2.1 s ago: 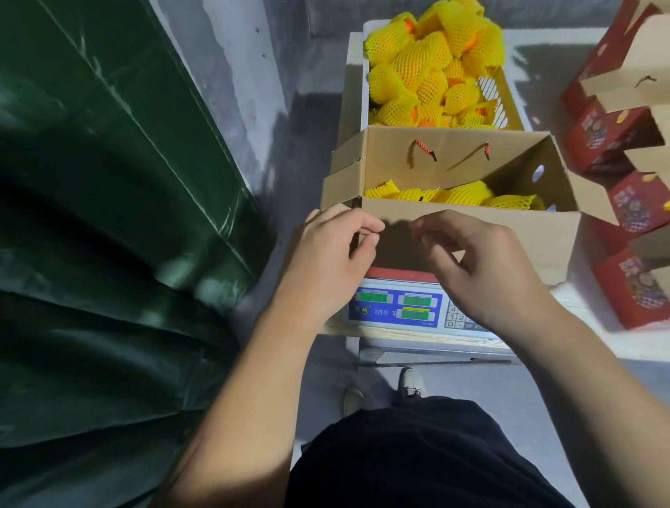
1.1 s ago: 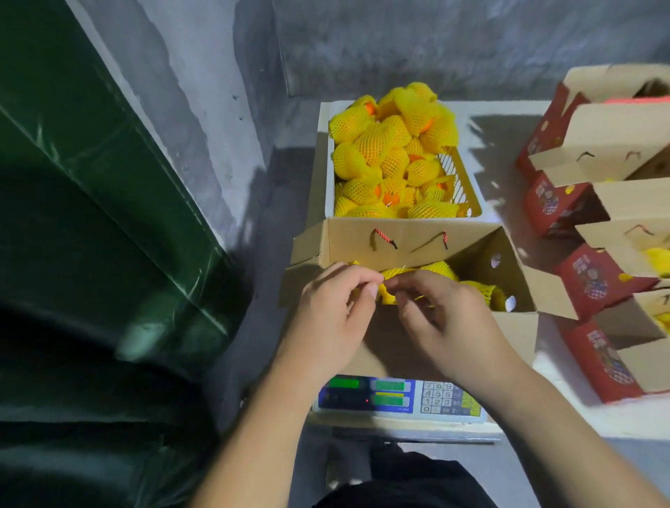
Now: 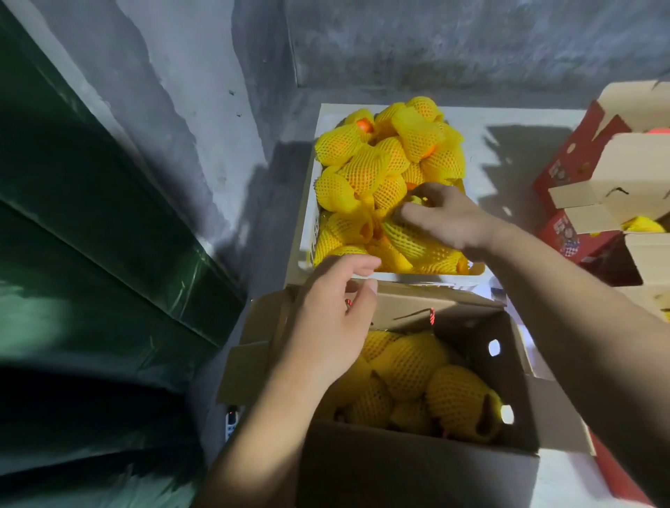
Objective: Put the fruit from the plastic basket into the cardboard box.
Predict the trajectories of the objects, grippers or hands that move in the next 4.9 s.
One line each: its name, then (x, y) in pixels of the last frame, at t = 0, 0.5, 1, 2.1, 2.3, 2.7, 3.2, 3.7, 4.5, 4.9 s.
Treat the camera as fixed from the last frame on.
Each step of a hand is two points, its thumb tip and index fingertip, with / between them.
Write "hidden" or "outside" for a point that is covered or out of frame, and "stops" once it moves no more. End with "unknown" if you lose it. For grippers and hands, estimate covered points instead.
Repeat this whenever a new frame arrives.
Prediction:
fruit in yellow foam net: (417, 215) (367, 339) (377, 395) (384, 340) (371, 387) stops
left hand: (369, 279)/(379, 256) (352, 334)/(355, 288) (347, 420)/(330, 427) (289, 391)/(303, 376) (267, 432)/(284, 416) (243, 450)/(269, 430) (293, 467)/(313, 454) (276, 463)/(296, 450) (289, 402)/(309, 391) (348, 295)/(359, 283)
right hand: (395, 205)/(401, 207) (349, 310)/(341, 285) (376, 342)/(362, 371) (318, 406)/(387, 316) (323, 410)/(354, 333) (270, 468)/(285, 397) (341, 476)/(330, 419) (357, 481)/(324, 436) (335, 399)/(317, 356) (355, 238)/(357, 206)

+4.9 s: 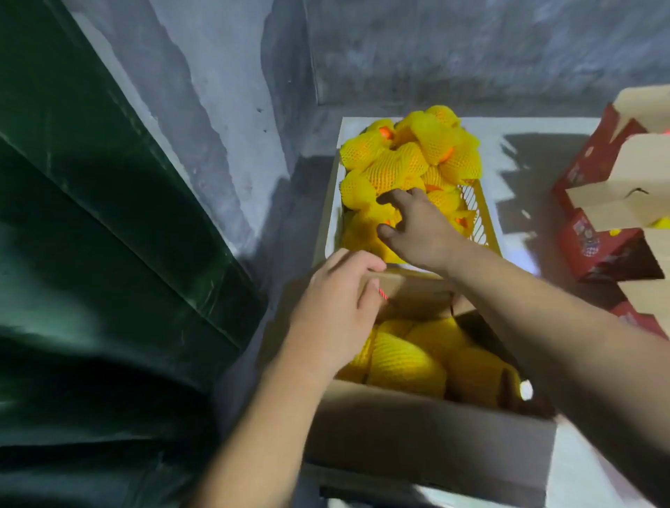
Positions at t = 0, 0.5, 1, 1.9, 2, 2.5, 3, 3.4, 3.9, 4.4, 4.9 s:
fruit in yellow foam net: (368, 225) (360, 232) (369, 226) (358, 266) (351, 283) (359, 348) (332, 353) (330, 367) (343, 387) (344, 399) (355, 382)
fruit in yellow foam net: hidden hidden hidden (396, 201) (423, 222) (388, 344) (345, 397) hidden hidden hidden hidden
left hand: (375, 277)/(385, 267) (386, 253)/(392, 249) (386, 238)/(362, 196) (385, 287)/(351, 224) (377, 312)/(342, 242) (377, 432)/(371, 347) (337, 443)/(324, 346) (321, 446)/(314, 359) (316, 488)/(319, 385) outside/(323, 403) outside/(326, 400)
right hand: (380, 232)/(382, 204) (362, 236)/(387, 194) (356, 195)/(346, 222) (375, 213)/(391, 182) (402, 221)/(417, 194) (363, 345)/(373, 311) (328, 365)/(318, 379) (312, 366)/(316, 401) (312, 374)/(345, 409) (290, 382)/(338, 409) (318, 353)/(324, 371)

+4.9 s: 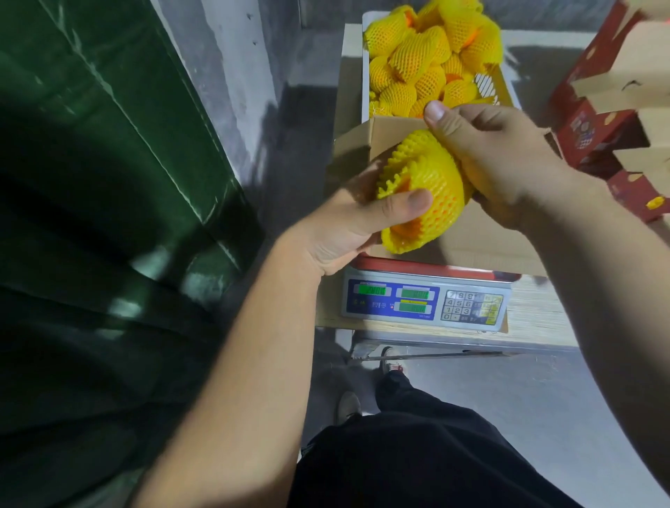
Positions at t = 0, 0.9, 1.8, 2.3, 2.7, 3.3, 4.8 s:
fruit in yellow foam net: (421, 191) (429, 164) stops
fruit in yellow foam net: (462, 23) (462, 23) (462, 23) (462, 23) (462, 23) (462, 23) (442, 92)
fruit in yellow foam net: (483, 47) (483, 47) (483, 47) (483, 47) (483, 47) (490, 28) (503, 134)
left hand: (441, 200)/(428, 158) (393, 162)/(390, 138) (405, 176)/(410, 164) (422, 158)/(432, 158) (460, 107)/(465, 103) (462, 74)/(463, 71) (495, 90)/(452, 88)
right hand: (431, 107)/(424, 139) (442, 178)/(468, 135) (420, 184)/(409, 160) (440, 168)/(422, 143) (473, 118)/(454, 95) (461, 63)/(475, 3) (468, 98)/(458, 53)

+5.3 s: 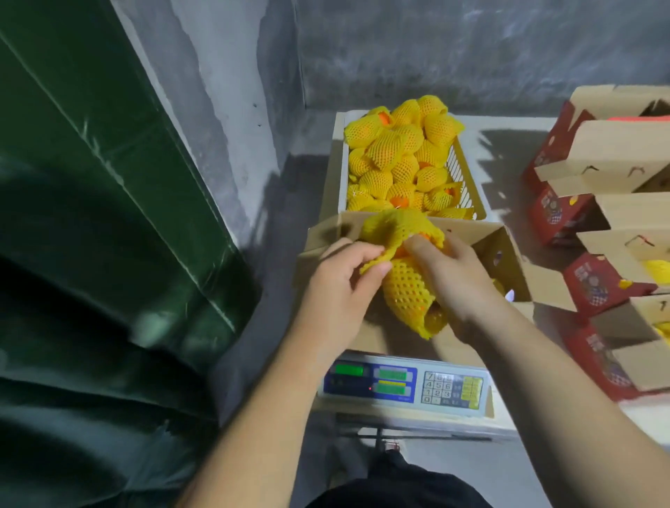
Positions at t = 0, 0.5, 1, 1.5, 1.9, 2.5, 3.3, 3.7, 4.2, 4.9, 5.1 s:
fruit in yellow foam net: (393, 233) (365, 250) (360, 259) (349, 245) (360, 249) (371, 266) stops
fruit in yellow foam net: (414, 293) (408, 263) (384, 256) (393, 272) (476, 207) (477, 245) stops
left hand: (381, 263)/(384, 256) (366, 273)/(369, 229) (366, 281)/(357, 221) (362, 297)/(367, 243) (373, 299)/(366, 246) (362, 288)/(371, 264) (354, 287)/(363, 265) (340, 288)/(350, 269) (358, 255)/(371, 246) (412, 169)/(416, 163) (403, 157)/(402, 151)
right hand: (406, 235)/(407, 238) (388, 215)/(390, 222) (351, 221)/(377, 217) (366, 256)/(379, 241) (442, 240)/(493, 190) (377, 297)/(383, 247) (371, 295)/(368, 258) (368, 297)/(362, 260) (383, 270)/(373, 245) (419, 177)/(415, 150) (399, 175)/(395, 151)

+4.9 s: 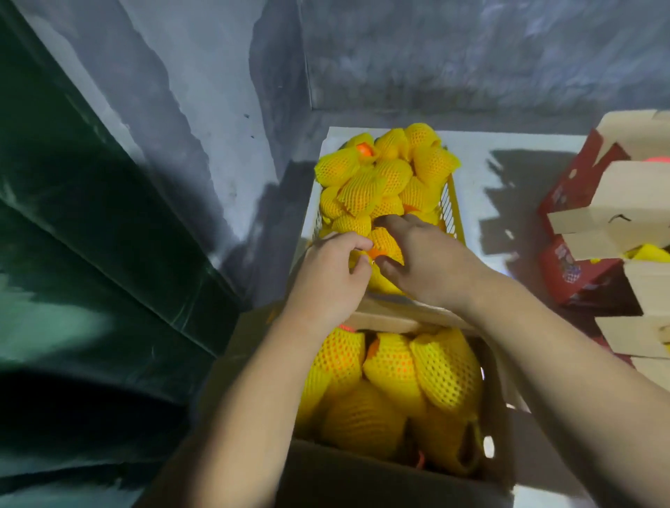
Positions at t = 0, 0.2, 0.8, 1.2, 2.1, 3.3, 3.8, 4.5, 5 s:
fruit in yellow foam net: (352, 225) (349, 224) (342, 222) (335, 219) (316, 240) (312, 323) (283, 366) (283, 391) (234, 394)
fruit in yellow foam net: (361, 191) (361, 191) (356, 186) (371, 209) (386, 214) outside outside stops
left hand: (364, 254)/(372, 241) (362, 226)/(364, 215) (355, 219)/(338, 194) (352, 201)/(333, 196) (326, 234)/(312, 209) (299, 378)/(280, 342) (246, 454)/(236, 387) (239, 486)/(238, 399) (189, 495)/(166, 419)
right hand: (376, 261)/(375, 220) (364, 241)/(361, 208) (355, 214)/(352, 188) (345, 224)/(345, 189) (361, 221)/(378, 200) (308, 433)/(372, 353) outside/(285, 380) outside/(262, 413) outside/(221, 436)

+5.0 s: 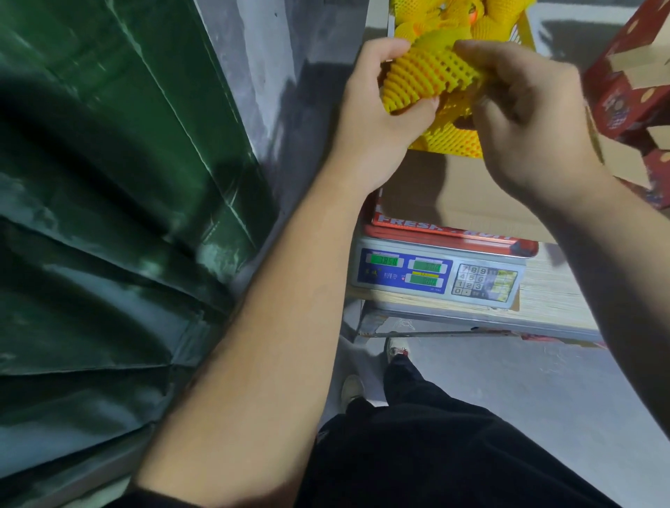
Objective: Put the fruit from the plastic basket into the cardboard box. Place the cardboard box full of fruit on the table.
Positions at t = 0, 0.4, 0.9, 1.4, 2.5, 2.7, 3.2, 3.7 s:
open cardboard box: (476, 162) (476, 162) (476, 162) (476, 162) (476, 162) (484, 166) (458, 188) (536, 207)
fruit in yellow foam net: (427, 73) (413, 79) (449, 101) (405, 118) (426, 114) stops
fruit in yellow foam net: (450, 136) (450, 136) (491, 88) (424, 126) (468, 121) stops
left hand: (428, 101)/(401, 60) (406, 114)/(388, 60) (441, 129)/(462, 55) (393, 128)/(410, 92) (407, 124)/(418, 92) (403, 129)/(400, 81) (404, 128)/(427, 78) (477, 110)/(537, 47)
right hand: (485, 93)/(461, 47) (453, 65)/(450, 68) (461, 70)/(456, 57) (392, 163)/(408, 78) (461, 116)/(470, 54) (492, 136)/(509, 82) (574, 169)/(564, 168) outside

